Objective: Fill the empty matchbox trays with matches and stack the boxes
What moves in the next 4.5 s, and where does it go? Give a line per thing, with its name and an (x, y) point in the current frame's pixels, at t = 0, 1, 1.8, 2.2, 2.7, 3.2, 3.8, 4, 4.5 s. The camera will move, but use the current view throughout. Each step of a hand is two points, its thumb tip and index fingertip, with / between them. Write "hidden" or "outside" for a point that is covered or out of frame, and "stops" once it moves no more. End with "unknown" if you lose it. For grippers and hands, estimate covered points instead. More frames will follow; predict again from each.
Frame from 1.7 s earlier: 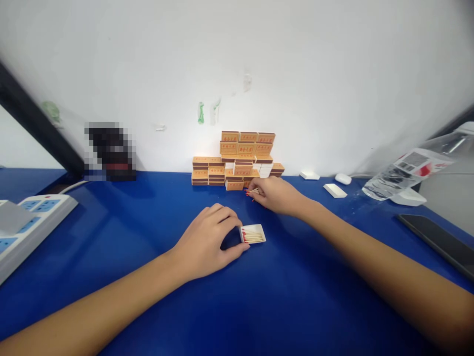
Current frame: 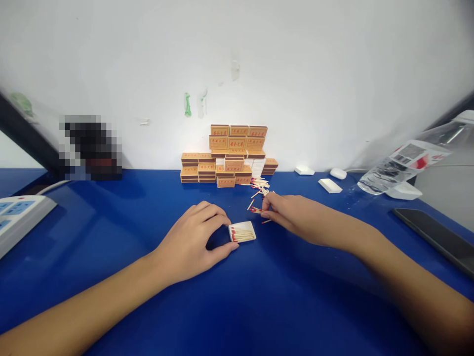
bunch of red-tipped matches: (257, 211) (243, 231) (242, 231) hidden hidden hidden hidden hidden hidden
right hand: (261, 213)/(265, 218) (258, 235)/(265, 230) (254, 230)/(263, 237) (250, 228)/(253, 233) (254, 231)/(249, 237) (258, 236)/(255, 240) (258, 232)/(252, 238) (256, 230)/(250, 237) (258, 230)/(241, 235)

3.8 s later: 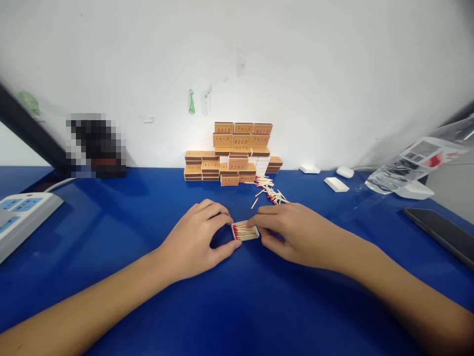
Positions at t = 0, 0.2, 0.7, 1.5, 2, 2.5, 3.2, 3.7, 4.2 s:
red-tipped match: hidden hidden hidden (266, 200) (242, 216) hidden hidden hidden hidden
right hand: (263, 231)/(257, 237) (261, 229)/(255, 236) (264, 229)/(246, 234) (262, 201)/(260, 204) (250, 210)/(249, 213) (268, 218)/(270, 220) (284, 187)/(286, 192) (290, 206)/(294, 209) (284, 206)/(287, 209)

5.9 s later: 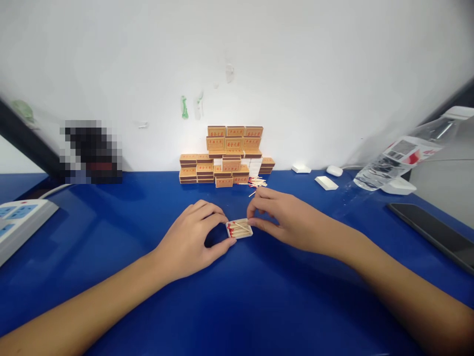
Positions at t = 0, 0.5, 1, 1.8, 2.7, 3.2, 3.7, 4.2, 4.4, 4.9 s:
red-tipped match: hidden hidden hidden hidden hidden (279, 208) (279, 208) (276, 207) (274, 207) (253, 207)
right hand: (250, 221)/(250, 222) (248, 229)/(249, 232) (245, 233)/(249, 237) (238, 234)/(240, 238) (247, 224)/(247, 227) (283, 196)/(278, 198) (274, 199)/(278, 202) (279, 207)/(281, 208) (277, 210)/(280, 211) (256, 210)/(251, 205)

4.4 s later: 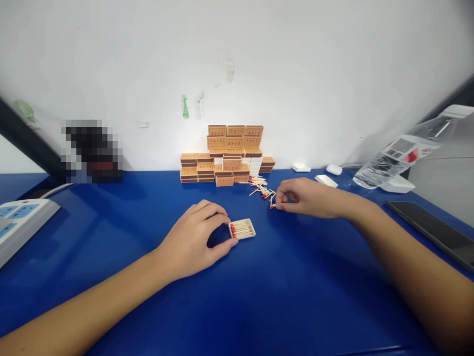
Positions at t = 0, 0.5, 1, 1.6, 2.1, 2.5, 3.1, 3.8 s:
red-tipped match: (275, 206) (255, 205) (241, 215) (238, 216) hidden hidden hidden hidden
right hand: (278, 209)/(280, 209) (257, 208)/(253, 203) (244, 212)/(246, 213) (242, 212)/(246, 214) (249, 221)/(245, 224) (249, 222)/(242, 225) (277, 202)/(270, 203) (278, 202)/(282, 205)

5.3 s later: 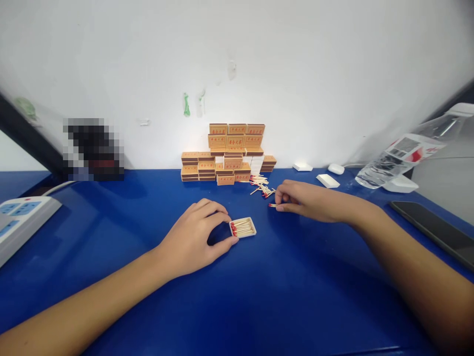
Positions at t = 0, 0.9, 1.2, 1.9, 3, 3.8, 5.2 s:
red-tipped match: (273, 206) (242, 225) (239, 226) hidden hidden hidden hidden
red-tipped match: hidden hidden hidden hidden (278, 194) (279, 198) (262, 206)
right hand: (275, 206)/(280, 207) (256, 221)/(252, 229) (248, 224)/(247, 228) (262, 208)/(262, 212) (283, 194)/(281, 195) (283, 196)/(285, 200) (267, 203)/(272, 211)

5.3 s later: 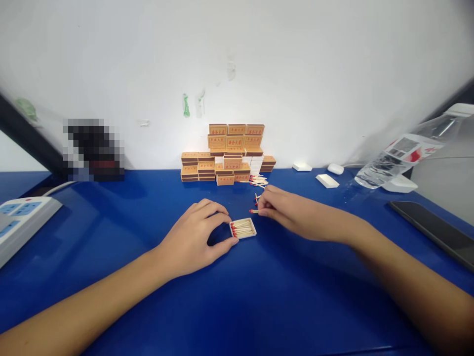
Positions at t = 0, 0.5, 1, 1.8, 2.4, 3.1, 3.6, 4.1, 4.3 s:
white matchbox tray: (243, 228) (243, 229) (243, 228) (244, 230) (243, 230) (232, 214) stops
orange matchbox sleeve: (270, 159) (270, 159) (270, 159) (270, 159) (270, 159) (270, 159) (269, 159) (228, 206) (222, 199)
red-tipped match: (255, 212) (240, 226) (241, 226) hidden hidden hidden hidden hidden hidden
left hand: (236, 239)/(235, 227) (236, 239)/(234, 227) (236, 239)/(235, 227) (237, 240)/(236, 227) (237, 240)/(236, 227) (226, 222)/(226, 212) (226, 225)/(226, 212) (229, 219)/(228, 194) (222, 211)/(220, 190)
right hand: (260, 209)/(264, 217) (248, 225)/(249, 229) (250, 225)/(250, 229) (278, 187)/(269, 189) (273, 198)/(272, 203) (284, 184)/(284, 186) (270, 154)/(272, 158) (235, 207)/(242, 216) (240, 220)/(239, 201)

